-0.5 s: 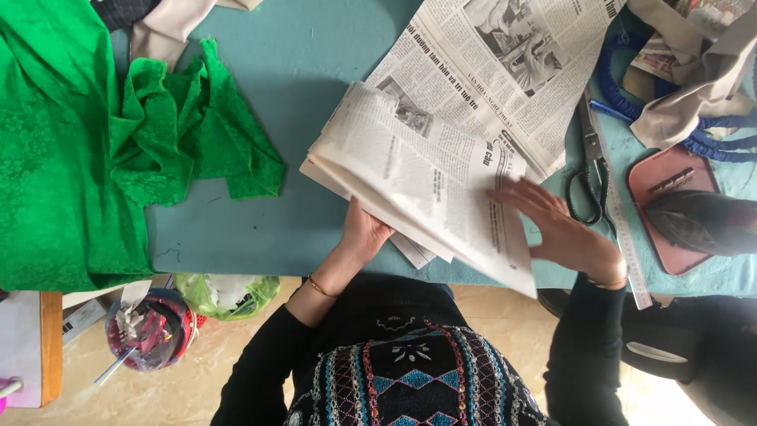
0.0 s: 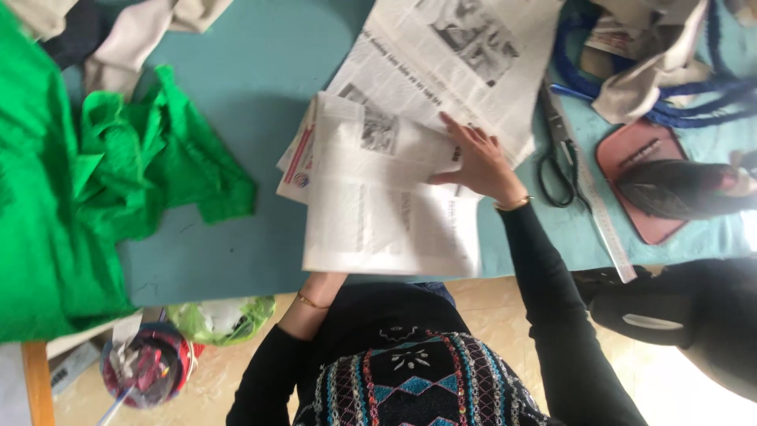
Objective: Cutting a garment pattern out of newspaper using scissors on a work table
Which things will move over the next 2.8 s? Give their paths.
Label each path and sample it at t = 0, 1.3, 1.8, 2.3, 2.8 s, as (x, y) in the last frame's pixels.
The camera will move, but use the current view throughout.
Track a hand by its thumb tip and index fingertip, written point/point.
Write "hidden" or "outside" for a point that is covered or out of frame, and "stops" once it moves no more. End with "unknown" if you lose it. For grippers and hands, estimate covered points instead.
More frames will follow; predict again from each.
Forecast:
cut newspaper sleeve pattern: (452, 77) (452, 77) (420, 118) (409, 134) (361, 158)
green fabric: (77, 183) (76, 200) (50, 196) stops
left hand: (314, 203)/(345, 187) (105, 166)/(108, 152) (314, 216)/(311, 208) (286, 184)/(281, 179) (226, 186)/(188, 166)
right hand: (428, 188)/(444, 112) (514, 161)/(553, 129) (512, 165)/(542, 156) (421, 202)/(440, 178) (531, 167)/(516, 167)

